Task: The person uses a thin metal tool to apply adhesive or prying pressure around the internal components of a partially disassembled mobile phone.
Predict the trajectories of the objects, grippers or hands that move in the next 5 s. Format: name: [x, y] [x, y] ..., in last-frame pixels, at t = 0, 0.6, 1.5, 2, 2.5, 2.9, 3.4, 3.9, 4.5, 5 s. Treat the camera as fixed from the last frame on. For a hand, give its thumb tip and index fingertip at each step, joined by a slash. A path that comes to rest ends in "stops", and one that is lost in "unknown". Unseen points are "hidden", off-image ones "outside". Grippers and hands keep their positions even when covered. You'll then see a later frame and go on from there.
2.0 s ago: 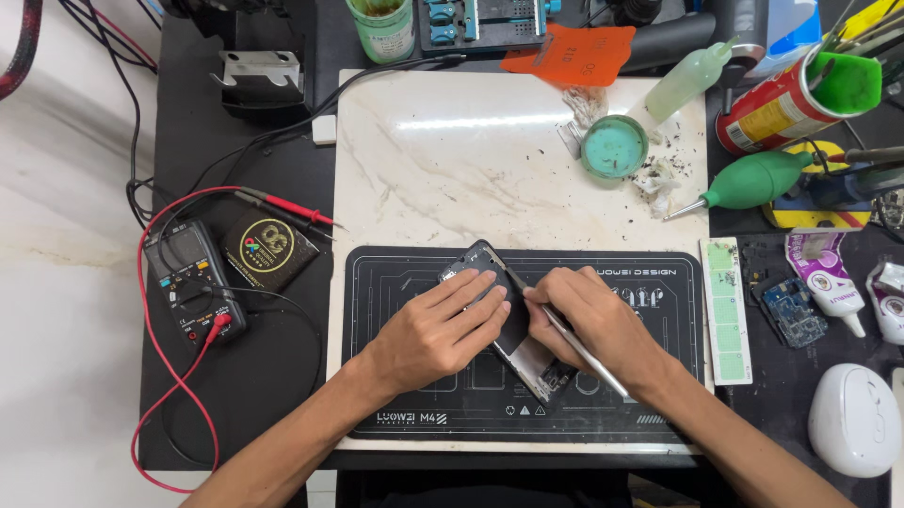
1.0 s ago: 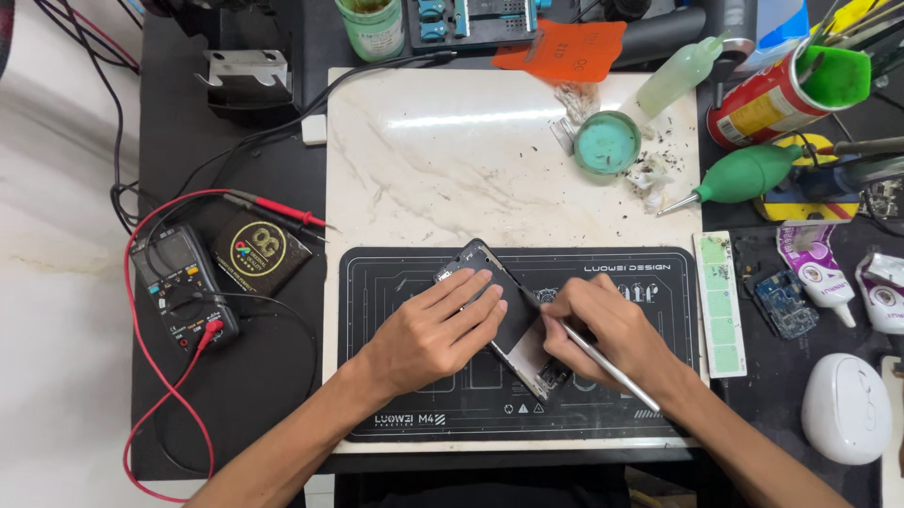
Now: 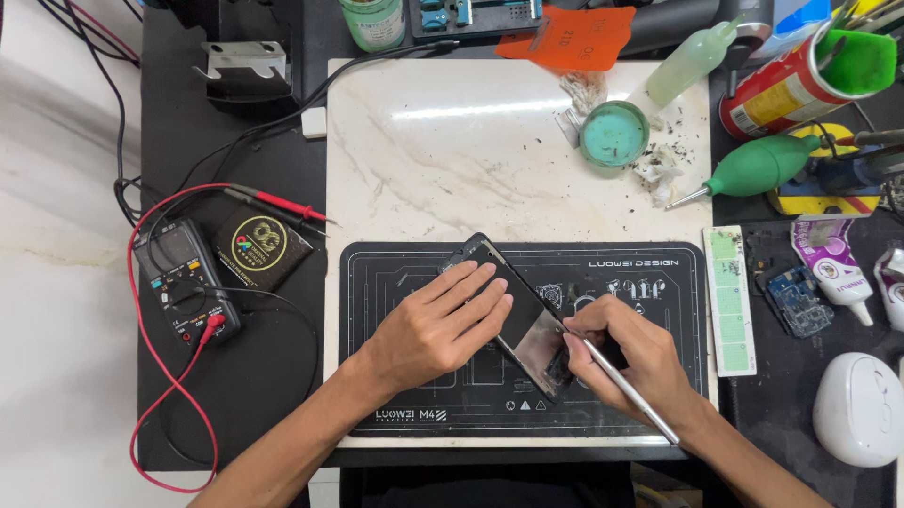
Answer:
thin silver metal blade tool: [613, 375] [602, 370] [597, 362] [597, 362] [595, 360] [595, 360] [593, 361] [590, 361] [588, 357] [582, 352]
right hand: [569, 343]/[575, 327] [559, 339]/[568, 324] [556, 335]/[563, 319] [557, 335]/[564, 321] [555, 335]/[561, 318] [554, 334]/[561, 318] [554, 335]/[563, 321] [546, 333]/[555, 316] stops

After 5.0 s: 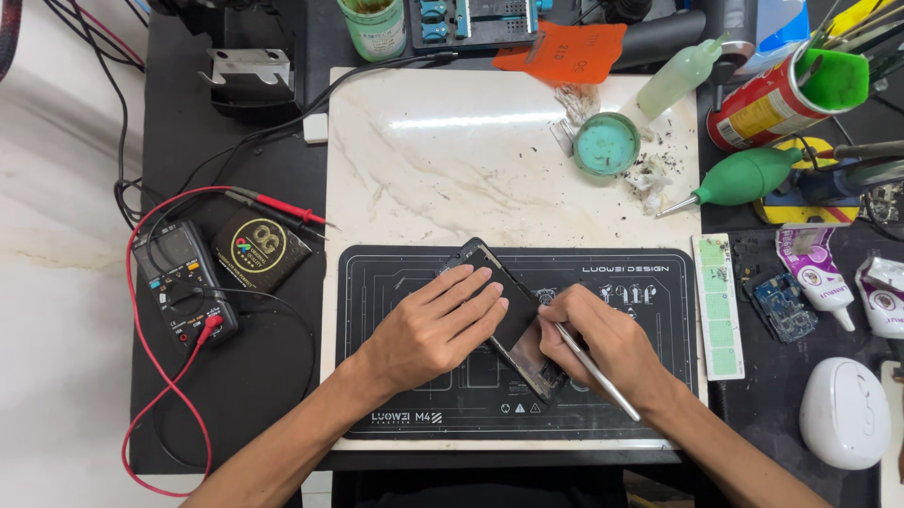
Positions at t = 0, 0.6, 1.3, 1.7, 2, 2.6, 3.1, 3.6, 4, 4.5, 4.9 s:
thin silver metal blade tool: [581, 354] [573, 346] [570, 340] [570, 344] [567, 340] [568, 340] [569, 337] [568, 334] [566, 336] [560, 324] [561, 325]
right hand: [543, 330]/[550, 313] [540, 328]/[547, 309] [537, 323]/[544, 305] [534, 322]/[540, 302] [532, 319]/[537, 301] [532, 322]/[538, 304] [532, 318]/[539, 302] [532, 314]/[540, 301] [531, 314]/[538, 300] stops

